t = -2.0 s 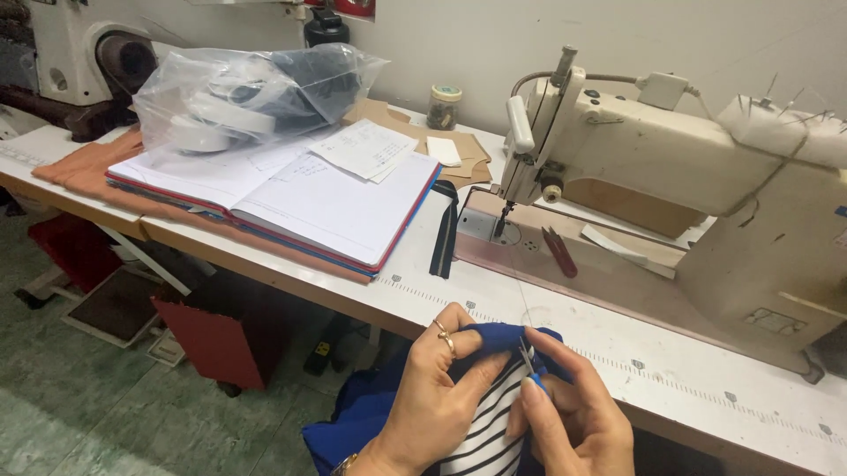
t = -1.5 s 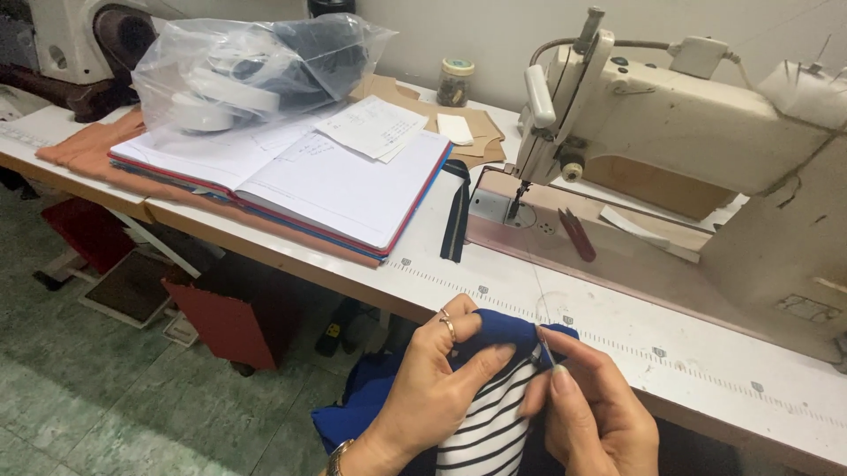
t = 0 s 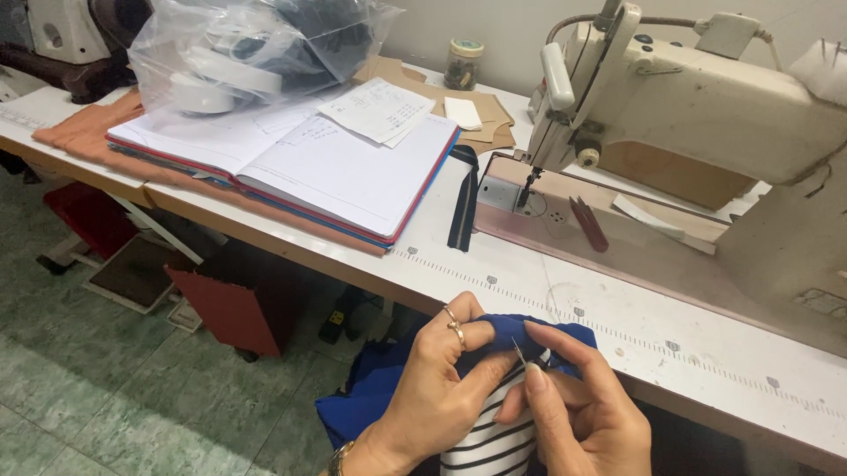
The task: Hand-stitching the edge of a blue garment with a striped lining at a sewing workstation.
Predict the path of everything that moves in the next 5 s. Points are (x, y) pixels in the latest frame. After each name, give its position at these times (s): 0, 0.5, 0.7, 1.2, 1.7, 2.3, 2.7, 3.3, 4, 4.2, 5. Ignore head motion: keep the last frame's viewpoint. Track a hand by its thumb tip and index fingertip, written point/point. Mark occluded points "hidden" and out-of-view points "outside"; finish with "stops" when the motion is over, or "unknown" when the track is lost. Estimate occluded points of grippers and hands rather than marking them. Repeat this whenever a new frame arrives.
left hand: (515, 345)/(504, 374) (516, 345)/(508, 371) (509, 350)/(487, 389) (512, 350)/(494, 396) (516, 352)/(496, 380) (515, 350)/(507, 373) (510, 354)/(474, 383) (511, 355)/(479, 385) (511, 355)/(491, 387) (510, 357)/(488, 386) (505, 352)/(516, 351)
right hand: (529, 370)/(525, 327) (529, 368)/(524, 327) (523, 365)/(520, 329) (526, 366)/(520, 327) (547, 360)/(519, 326) (537, 363)/(515, 323) (531, 358)/(515, 326) (546, 345)/(511, 320) (543, 347)/(508, 320) (546, 344)/(506, 323) (578, 350)/(550, 314)

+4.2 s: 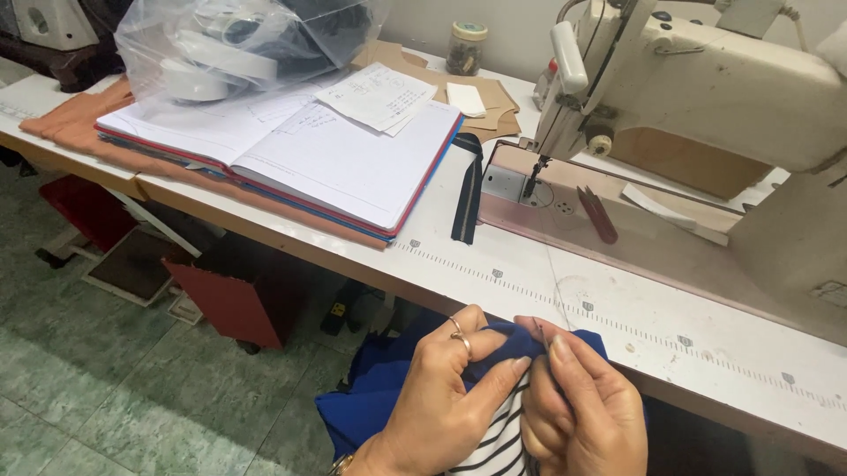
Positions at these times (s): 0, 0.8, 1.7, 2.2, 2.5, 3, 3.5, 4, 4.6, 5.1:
blue-handled seam ripper: (547, 349) hidden hidden (563, 348) (630, 327) (631, 323) (587, 333) (567, 349) (537, 371) (561, 365)
left hand: (521, 356)/(497, 387) (515, 351)/(527, 350) (482, 373)/(497, 396) (459, 374)/(467, 386) (469, 365)/(484, 343) (488, 377)/(486, 382) (501, 385)/(512, 384) (507, 362)/(477, 371) (507, 360)/(475, 380) (504, 362)/(463, 372)
right hand: (557, 342)/(515, 319) (592, 349)/(562, 311) (572, 302)/(529, 310) (548, 398)/(524, 362) (568, 355)/(585, 352) (571, 338)/(582, 347) (536, 336)/(537, 350) (567, 372)/(521, 331) (555, 378)/(518, 366) (602, 329)/(585, 320)

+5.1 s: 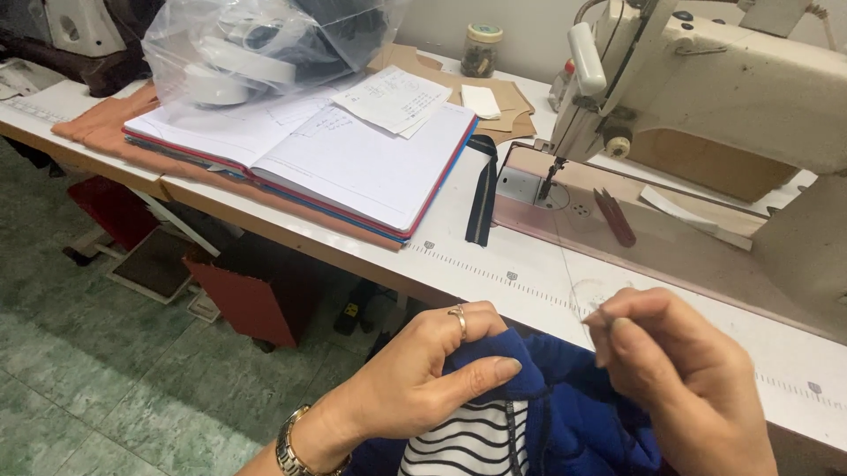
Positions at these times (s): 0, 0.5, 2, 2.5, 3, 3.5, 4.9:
blue garment with striped lining: (523, 410) (518, 413) (514, 409) (514, 408) (512, 410) (508, 406) (485, 379)
blue-handled seam ripper: (577, 367) (601, 361) (629, 379) (618, 385) (608, 386) (608, 385) (556, 419)
left hand: (520, 362)/(478, 371) (514, 368)/(498, 371) (507, 353)/(480, 364) (506, 354)/(489, 359) (508, 351)/(481, 364) (503, 348)/(475, 363) (438, 283)/(424, 311)
right hand: (619, 332)/(601, 322) (546, 371)/(544, 384) (570, 375)/(582, 391) (549, 389)/(543, 380) (543, 400)/(537, 355) (555, 386)/(559, 399) (530, 408)/(537, 409)

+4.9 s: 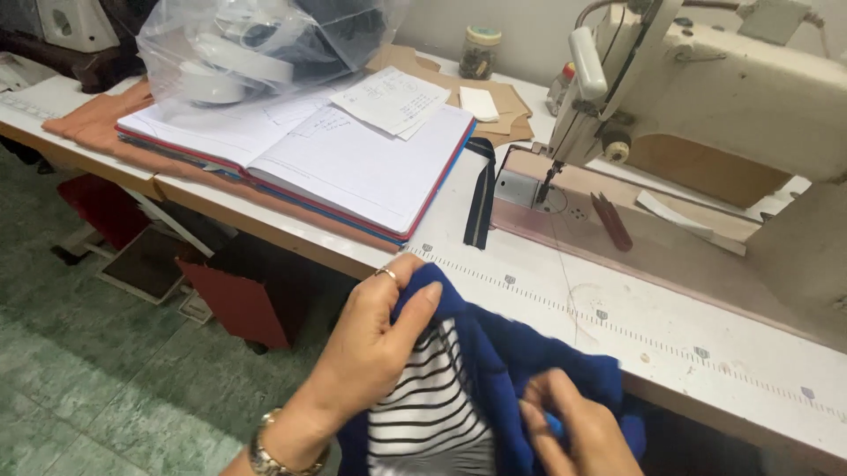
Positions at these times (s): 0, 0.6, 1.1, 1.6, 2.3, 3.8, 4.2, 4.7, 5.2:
blue garment with striped lining: (483, 383) (509, 415) (498, 395) (493, 403) (495, 409) (496, 409) (488, 424) (502, 409) (507, 378)
blue-handled seam ripper: (553, 423) (572, 361) hidden hidden (527, 364) (632, 373) (549, 387) (559, 387) (507, 468)
left hand: (437, 286)/(423, 315) (504, 377)/(520, 368) (465, 331)/(455, 351) (515, 355)/(485, 380) (514, 357)/(499, 378) (505, 358)/(475, 378) (487, 373)/(473, 387) (500, 360)/(479, 378) (475, 329)/(463, 353)
right hand: (527, 413)/(534, 414) (548, 404)/(533, 380) (550, 417)/(555, 414) (617, 368)/(555, 357) (544, 378)/(530, 378) (581, 339)/(575, 353) (490, 368)/(495, 338) (521, 361)/(527, 365) (453, 438)/(460, 460)

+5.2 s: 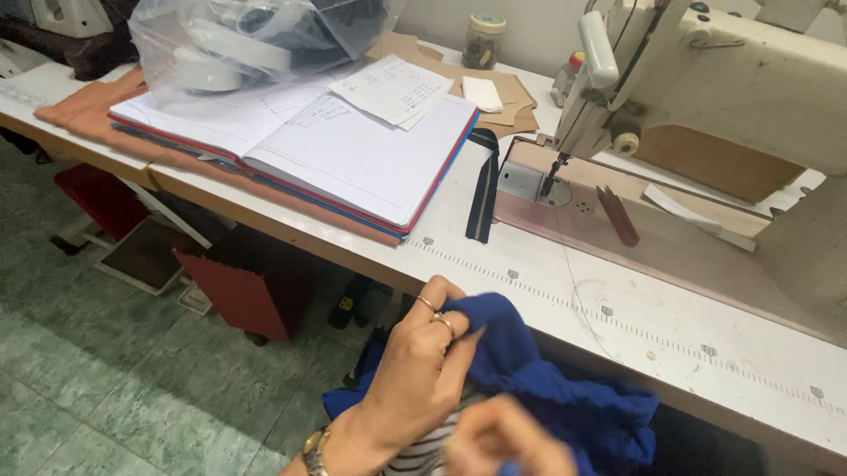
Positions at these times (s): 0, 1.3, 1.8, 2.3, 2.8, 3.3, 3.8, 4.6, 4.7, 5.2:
blue garment with striped lining: (510, 377) (493, 406) stops
blue-handled seam ripper: (508, 468) (533, 365) (532, 366) (530, 366) (531, 368) (534, 373) (545, 370) (533, 377) stops
left hand: (477, 326)/(464, 350) (486, 356)/(517, 356) (499, 354)/(526, 356) (500, 353)/(528, 350) (496, 355)/(528, 349) (502, 361)/(524, 366) (502, 364)/(530, 365) (492, 361)/(510, 376) (490, 363)/(506, 379) (493, 362)/(514, 371)
right hand: (453, 437)/(461, 459) (544, 376)/(536, 383) (559, 373)/(550, 372) (540, 382)/(534, 386) (538, 381)/(533, 386) (530, 377)/(532, 379) (552, 372)/(542, 362) (539, 386)/(531, 357) stops

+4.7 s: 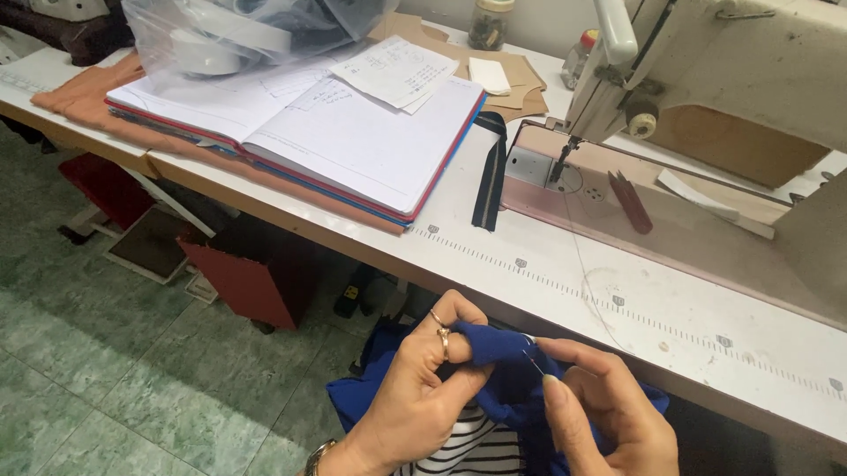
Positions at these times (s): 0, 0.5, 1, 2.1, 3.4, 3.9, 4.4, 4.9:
blue garment with striped lining: (499, 403) (498, 404) (498, 404) (497, 404) (501, 405) (500, 404) (486, 395) (478, 397)
blue-handled seam ripper: (541, 372) (541, 373) (540, 366) (537, 368) (599, 373) (591, 370) (599, 364) (607, 358)
left hand: (497, 357)/(514, 374) (500, 356)/(523, 365) (499, 357)/(509, 380) (500, 356)/(515, 371) (494, 359)/(519, 378) (503, 366)/(496, 402) (437, 336)/(435, 345) (472, 346)/(483, 363)
right hand: (547, 382)/(538, 352) (544, 382)/(535, 352) (546, 375)/(536, 350) (540, 381)/(536, 355) (544, 375)/(547, 361) (552, 363)/(565, 378) (555, 357)/(554, 348) (564, 345)/(565, 362)

